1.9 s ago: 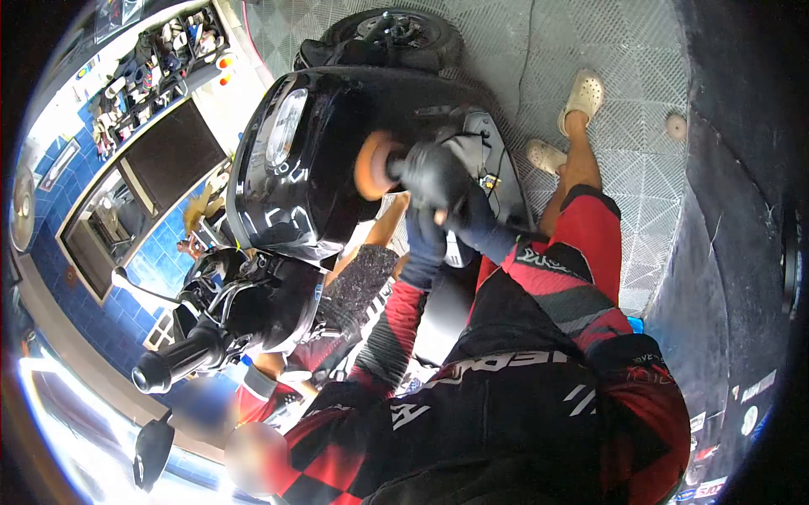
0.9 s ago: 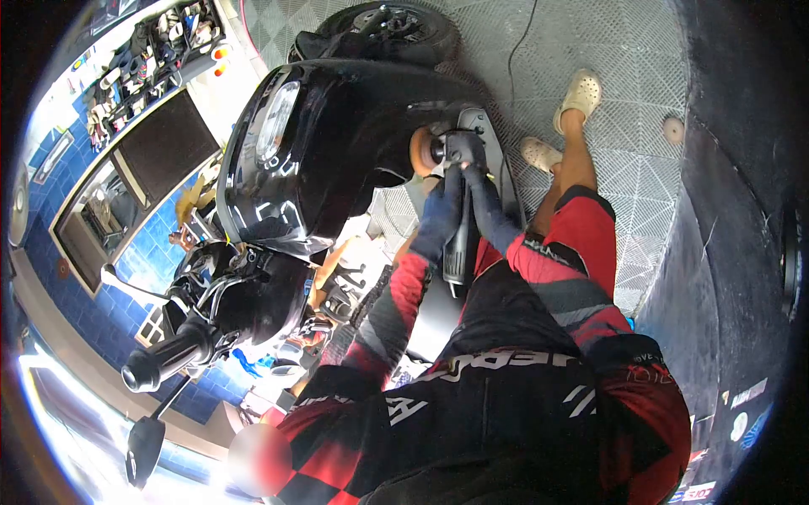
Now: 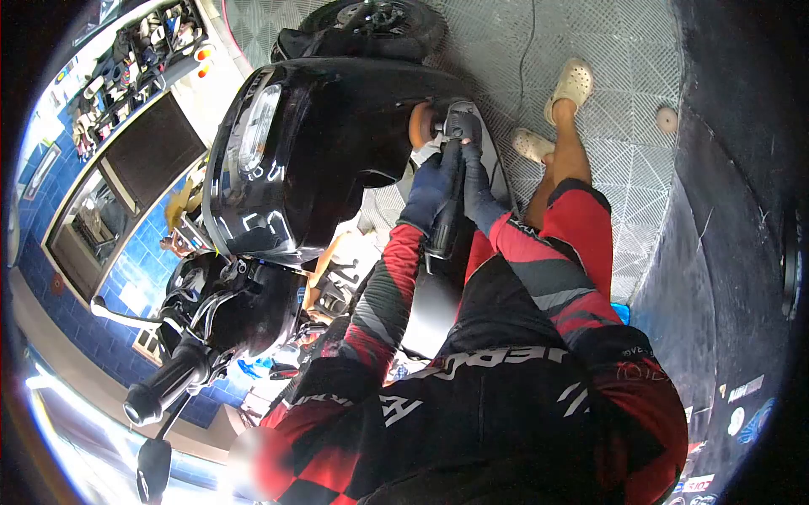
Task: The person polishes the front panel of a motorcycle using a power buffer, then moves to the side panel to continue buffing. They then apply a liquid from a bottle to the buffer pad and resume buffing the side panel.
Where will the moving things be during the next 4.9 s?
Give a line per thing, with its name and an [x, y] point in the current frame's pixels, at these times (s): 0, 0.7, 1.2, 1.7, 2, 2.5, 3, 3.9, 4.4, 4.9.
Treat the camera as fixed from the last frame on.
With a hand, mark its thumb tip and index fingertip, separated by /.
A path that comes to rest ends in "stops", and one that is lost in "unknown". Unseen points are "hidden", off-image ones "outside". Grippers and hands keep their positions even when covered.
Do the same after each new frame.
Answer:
power buffer with orange pad: [453, 151] [450, 153] [450, 149] [445, 150] [447, 150] [439, 148] [416, 176] [414, 220] [447, 169] [416, 218]
left hand: [461, 162]/[449, 146] [453, 160]/[444, 151] [450, 162]/[446, 154] [441, 163]/[440, 152] [448, 178]/[442, 158] [441, 179]/[430, 161] [429, 201]/[411, 180] [444, 235]/[427, 219] [451, 194]/[444, 179] [427, 231]/[420, 217]
right hand: [468, 139]/[446, 144] [467, 143]/[446, 146] [452, 156]/[450, 146] [445, 163]/[448, 142] [451, 160]/[444, 152] [437, 177]/[441, 141] [412, 222]/[415, 161] [419, 267]/[402, 208] [446, 183]/[447, 171] [423, 256]/[418, 205]

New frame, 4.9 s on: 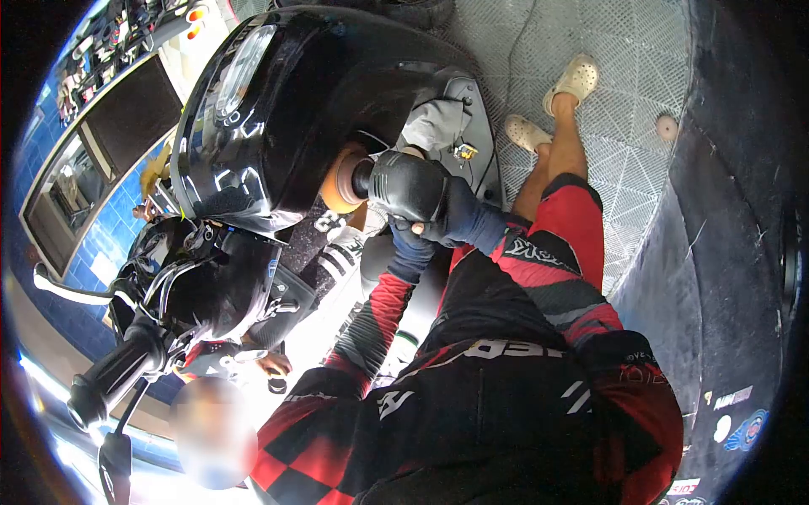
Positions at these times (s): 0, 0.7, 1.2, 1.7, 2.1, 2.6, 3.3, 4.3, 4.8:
power buffer with orange pad: [407, 189] [410, 190] [445, 166] [455, 132] [435, 149] [371, 187] [323, 241] [363, 227] [354, 220]
left hand: [416, 206]/[409, 190] [430, 212]/[415, 190] [444, 180]/[442, 165] [460, 150]/[453, 133] [428, 169]/[434, 156] [363, 212]/[387, 184] [307, 254]/[318, 217] [362, 230]/[336, 218] [356, 229]/[337, 201]
right hand: [413, 229]/[411, 175] [413, 234]/[405, 185] [444, 186]/[450, 151] [470, 128]/[452, 135] [430, 182]/[433, 136] [384, 221]/[375, 158] [349, 266]/[304, 220] [395, 256]/[392, 216] [388, 252]/[377, 219]

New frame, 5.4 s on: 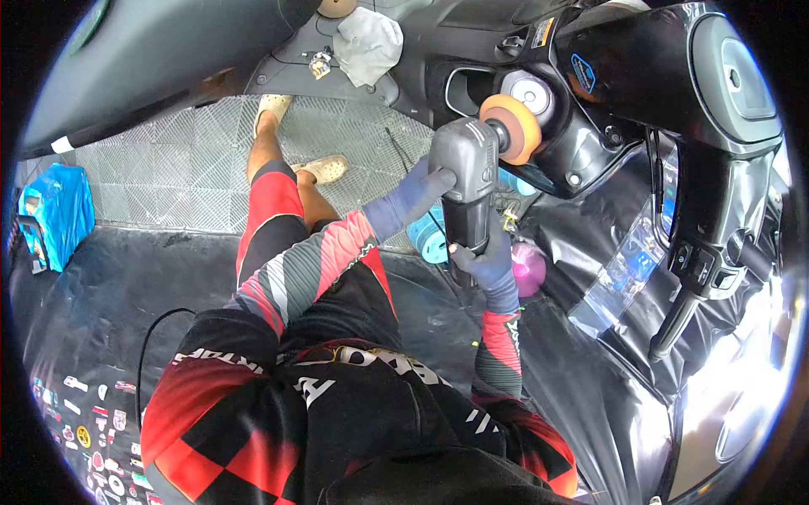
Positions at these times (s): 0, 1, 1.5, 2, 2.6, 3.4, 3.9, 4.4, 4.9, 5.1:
power buffer with orange pad: [468, 179] [505, 189] [462, 111] [453, 21] [447, 69] [429, 93] [447, 110] [487, 150] [472, 151] [463, 122]
left hand: [454, 170]/[468, 151] [530, 157]/[518, 133] [431, 56]/[464, 66] outside/[487, 2] [415, 7]/[476, 38] [448, 16]/[465, 36] [438, 32]/[462, 60] [437, 93]/[501, 107] [473, 98]/[479, 112] [464, 62]/[469, 88]
right hand: [452, 242]/[470, 200] [461, 255]/[477, 205] [430, 180]/[452, 156] [376, 69]/[435, 56] [400, 143]/[448, 110] [387, 151]/[409, 129] [402, 192]/[438, 154] [480, 236]/[506, 180] [440, 237]/[459, 195] [425, 204]/[439, 170]

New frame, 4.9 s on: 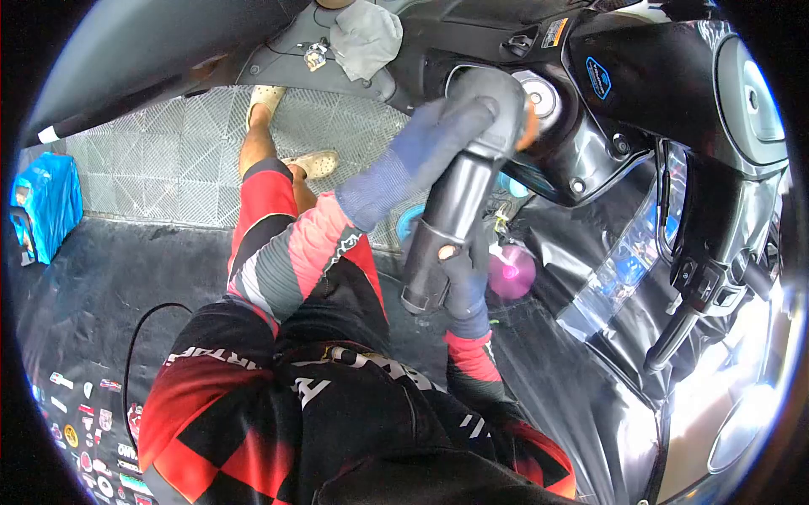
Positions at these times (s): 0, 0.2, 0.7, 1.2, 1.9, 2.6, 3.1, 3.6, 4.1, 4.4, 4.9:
power buffer with orange pad: [475, 151] [467, 120] [502, 149] [474, 143] [448, 115] [439, 159] [478, 191] [466, 189] [410, 148] [432, 159] [475, 183]
left hand: [482, 95]/[484, 111] [475, 57]/[474, 85] [536, 90]/[524, 115] [449, 100]/[474, 100] [440, 63]/[453, 90] [410, 129]/[443, 131] [475, 211]/[484, 178] [465, 196]/[468, 179] [401, 132]/[407, 134] [436, 155]/[436, 146] [467, 197]/[474, 162]
right hand: [438, 241]/[457, 198] [423, 206]/[438, 170] [440, 229]/[459, 188] [443, 236]/[479, 179] [420, 206]/[434, 160] [434, 241]/[456, 193] [489, 266]/[505, 213] [485, 254]/[490, 206] [420, 212]/[432, 171] [442, 227]/[449, 183] [495, 246]/[506, 193]

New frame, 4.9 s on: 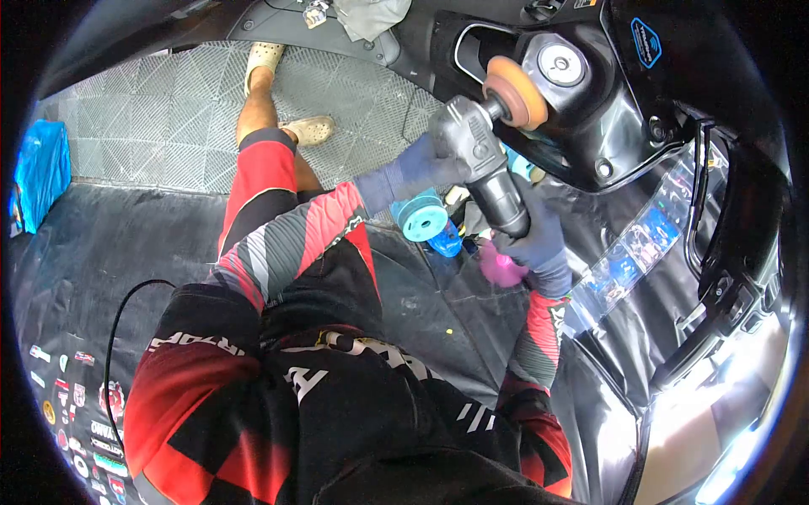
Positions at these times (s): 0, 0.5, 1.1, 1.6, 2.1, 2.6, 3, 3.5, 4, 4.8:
power buffer with orange pad: [480, 154] [488, 150] [414, 107] [396, 16] outside [404, 5] [386, 51] [380, 56] outside outside
left hand: [471, 167]/[481, 131] [480, 165]/[498, 125] [416, 91]/[416, 100] outside outside outside [360, 13]/[409, 41] [364, 9]/[400, 32] outside outside
right hand: [497, 229]/[515, 170] [519, 228]/[533, 166] [419, 186]/[435, 145] [357, 41]/[373, 44] outside [368, 7]/[387, 11] [359, 94]/[398, 78] [346, 92]/[380, 85] outside outside

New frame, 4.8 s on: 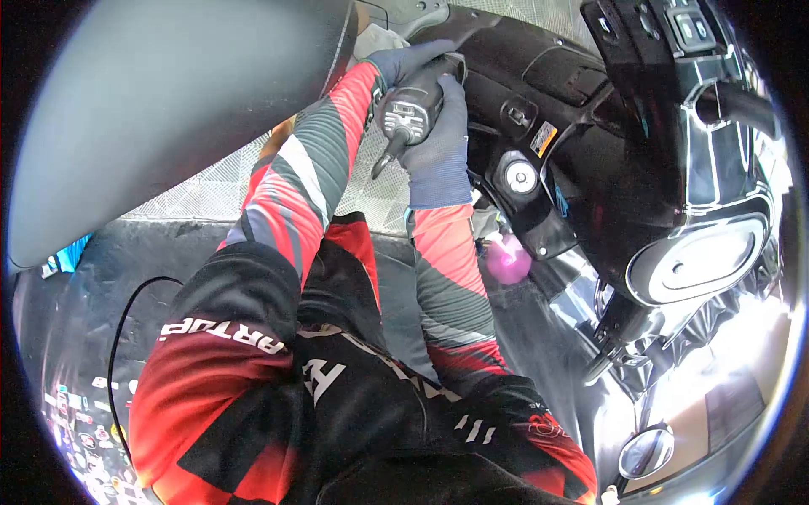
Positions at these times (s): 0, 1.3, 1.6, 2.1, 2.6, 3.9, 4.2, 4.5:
power buffer with orange pad: [417, 98] [400, 169] [406, 202] [357, 301] [348, 350] hidden hidden hidden
left hand: [450, 55]/[456, 56] [358, 125]/[391, 129] [377, 179]/[422, 196] [314, 280]/[359, 287] [284, 372]/[360, 351] unknown
right hand: [447, 75]/[426, 69] [388, 214]/[400, 185] [395, 252]/[424, 213] [374, 340]/[393, 299] [373, 366]/[385, 323] [387, 319]/[392, 302] [349, 353]/[359, 328] [349, 339]/[364, 320]

